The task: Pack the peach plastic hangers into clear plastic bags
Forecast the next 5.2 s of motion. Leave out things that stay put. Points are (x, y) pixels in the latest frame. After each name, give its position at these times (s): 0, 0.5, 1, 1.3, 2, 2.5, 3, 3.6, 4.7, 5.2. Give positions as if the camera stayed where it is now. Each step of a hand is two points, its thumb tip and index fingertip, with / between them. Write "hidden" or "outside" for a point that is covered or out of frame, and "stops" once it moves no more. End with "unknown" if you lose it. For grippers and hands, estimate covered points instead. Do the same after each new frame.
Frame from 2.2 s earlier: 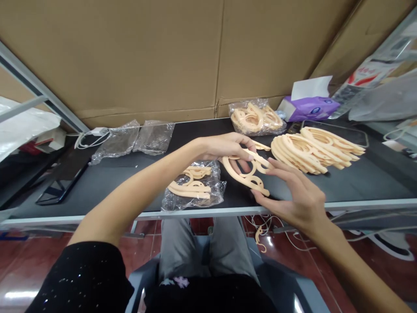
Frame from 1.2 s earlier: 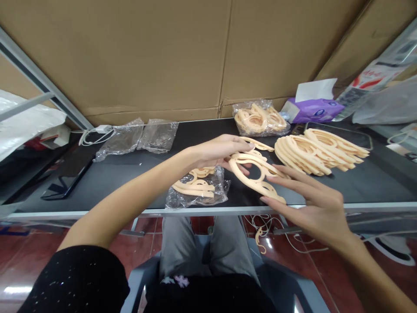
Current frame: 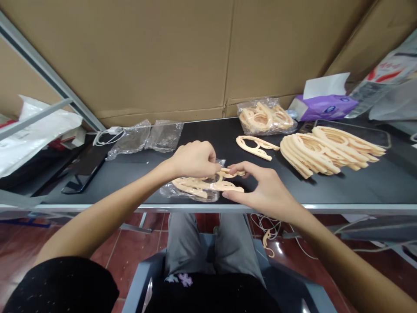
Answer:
peach folding hanger: (220, 181) (204, 182) (198, 177) (191, 166) hidden hidden hidden hidden hidden hidden
peach folding hanger: (257, 147) (257, 147) (257, 147) (257, 147) (257, 147) (257, 147) (257, 147) (249, 151) (222, 176) (200, 172)
clear plastic bag of hangers: (194, 184) (193, 181) (190, 175) (191, 171) (189, 169) (189, 167) (189, 170) (192, 170) (190, 170) (193, 173)
left hand: (215, 168)/(210, 173) (208, 166)/(207, 168) (209, 155)/(205, 162) (176, 160)/(181, 152) (175, 164)/(178, 154) (176, 169)/(180, 159) (165, 161)/(171, 154) (161, 160)/(168, 159) (172, 159)/(176, 157) (172, 170)/(176, 163)
right hand: (227, 190)/(229, 176) (214, 194)/(214, 178) (210, 179)/(215, 165) (208, 183)/(206, 167) (199, 191)/(193, 180) (202, 175)/(207, 150) (210, 172)/(206, 165) (247, 158)/(254, 153) (234, 187)/(227, 178) (207, 187)/(208, 181)

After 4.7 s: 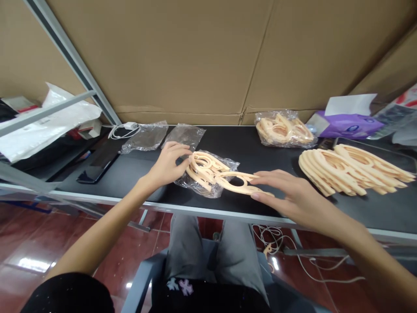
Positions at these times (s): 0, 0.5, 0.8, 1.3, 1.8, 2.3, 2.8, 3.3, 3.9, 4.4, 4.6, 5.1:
peach folding hanger: (240, 183) (214, 176) (199, 179) (195, 181) (197, 182) hidden hidden hidden hidden hidden hidden hidden
clear plastic bag of hangers: (206, 173) (210, 176) (209, 177) (204, 179) (205, 180) (204, 180) (221, 172) (243, 150) (268, 123) (283, 120) stops
clear plastic bag: (184, 136) (184, 136) (184, 136) (184, 136) (184, 136) (184, 136) (184, 136) (169, 142) (168, 149) (182, 152) (185, 148) (192, 146)
left hand: (190, 160)/(193, 158) (187, 171)/(191, 163) (190, 171)/(192, 163) (191, 172)/(192, 164) (188, 169)/(190, 163) (187, 170)/(185, 159) (173, 160)/(176, 154) (180, 167)/(186, 164) (181, 169)/(188, 167) (185, 180)/(198, 175) (185, 183)/(199, 180) (194, 156)/(198, 150)
right hand: (255, 195)/(247, 185) (226, 192)/(226, 186) (220, 190)/(216, 180) (223, 189)/(211, 184) (218, 168)/(218, 166) (195, 179)/(197, 173) (220, 172)/(219, 161) unknown

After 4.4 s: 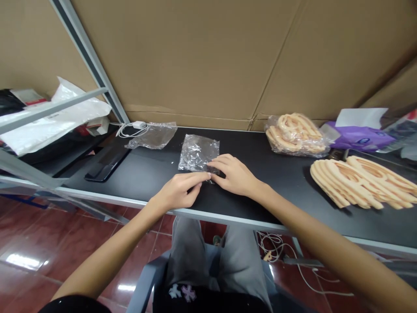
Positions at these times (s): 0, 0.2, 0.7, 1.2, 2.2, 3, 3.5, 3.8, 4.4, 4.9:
clear plastic bag: (199, 154) (200, 150) (205, 150) (207, 150) (213, 147) (202, 152) (201, 153) (200, 153) (199, 153) (194, 153)
peach folding hanger: hidden hidden hidden hidden hidden (341, 181) (337, 180) (334, 181) (257, 177) (214, 163)
left hand: (199, 183)/(213, 178) (199, 186)/(213, 183) (206, 158)/(209, 153) (208, 163)/(211, 152) (202, 147)/(201, 150) (207, 158)/(205, 155) (208, 159)/(207, 155) (208, 159)/(207, 155) (207, 159)/(206, 160) (208, 160)/(208, 162)
right hand: (210, 174)/(206, 166) (214, 171)/(209, 169) (222, 169)/(211, 172) (228, 167)/(216, 172) (243, 150)/(231, 154) (337, 187)/(339, 185) (334, 192)/(335, 181) (334, 192)/(341, 180) (257, 186)/(258, 176) (215, 171)/(214, 160)

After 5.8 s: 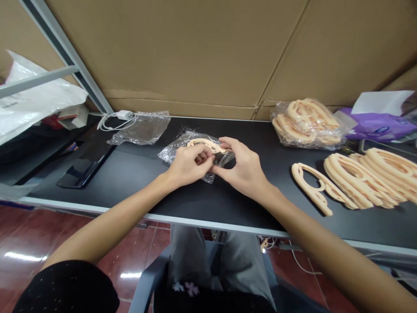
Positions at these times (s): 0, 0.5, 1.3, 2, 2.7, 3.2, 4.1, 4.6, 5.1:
clear plastic bag: (194, 154) (194, 155) (194, 156) (193, 156) (195, 156) (202, 157) (203, 156) (203, 157) (198, 157)
peach folding hanger: (318, 187) (318, 187) (318, 187) (318, 187) (318, 187) (328, 182) (289, 185) (253, 174) (208, 152)
left hand: (210, 158)/(210, 160) (212, 159)/(211, 161) (215, 164)/(215, 168) (216, 166)/(216, 169) (216, 166)/(216, 169) (214, 161)/(213, 165) (212, 170)/(204, 175) (213, 166)/(208, 173) (217, 165)/(212, 172)
right hand: (213, 165)/(216, 142) (214, 164)/(216, 163) (217, 165)/(214, 162) (218, 167)/(216, 155) (217, 166)/(220, 157) (300, 178)/(305, 168) (296, 202)/(304, 185) (265, 186)/(271, 177) (220, 167)/(223, 164)

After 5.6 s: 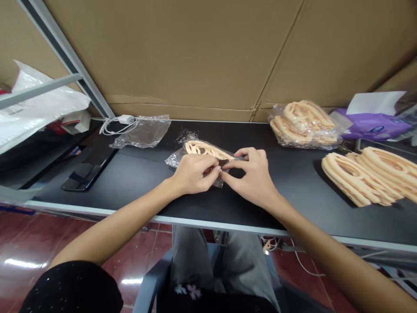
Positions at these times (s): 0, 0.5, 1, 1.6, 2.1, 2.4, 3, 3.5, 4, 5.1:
clear plastic bag: (199, 159) (203, 161) (203, 161) (207, 161) (208, 161) (207, 161) (207, 160) (206, 161) (206, 163) (206, 165)
peach folding hanger: hidden hidden hidden (356, 174) (356, 181) (355, 181) (359, 180) (265, 182) (217, 163) (210, 162)
left hand: (218, 167)/(213, 174) (221, 171)/(215, 179) (223, 173)/(218, 181) (219, 169)/(217, 174) (219, 168)/(216, 173) (218, 168)/(216, 173) (218, 168)/(216, 173) (218, 167)/(215, 173) (187, 142)/(190, 139) (195, 153)/(199, 144)
right hand: (221, 170)/(222, 170) (221, 171)/(217, 170) (222, 173)/(212, 167) (350, 172)/(357, 170) (352, 190)/(351, 190) (352, 190)/(363, 182) (366, 191)/(378, 185) (287, 200)/(287, 187) (232, 180)/(237, 172) (218, 174)/(215, 175)

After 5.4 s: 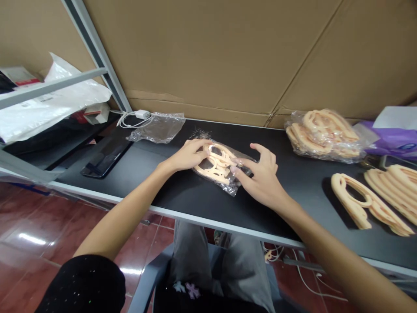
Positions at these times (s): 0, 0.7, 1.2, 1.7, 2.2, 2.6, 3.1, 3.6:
peach folding hanger: (220, 163) (215, 169) (208, 171) stops
left hand: (207, 153)/(213, 145) (206, 145)/(211, 144) (211, 153)/(213, 147) (210, 156)/(212, 146) (211, 157)/(212, 146) (213, 158)/(213, 145) (213, 159)/(213, 145) (216, 160)/(212, 144)
right hand: (234, 169)/(232, 165) (236, 169)/(237, 172) (227, 174)/(226, 175) (227, 177)/(230, 171) (231, 173)/(232, 174) (234, 171)/(232, 169) (230, 175)/(227, 174) (233, 174)/(232, 174)

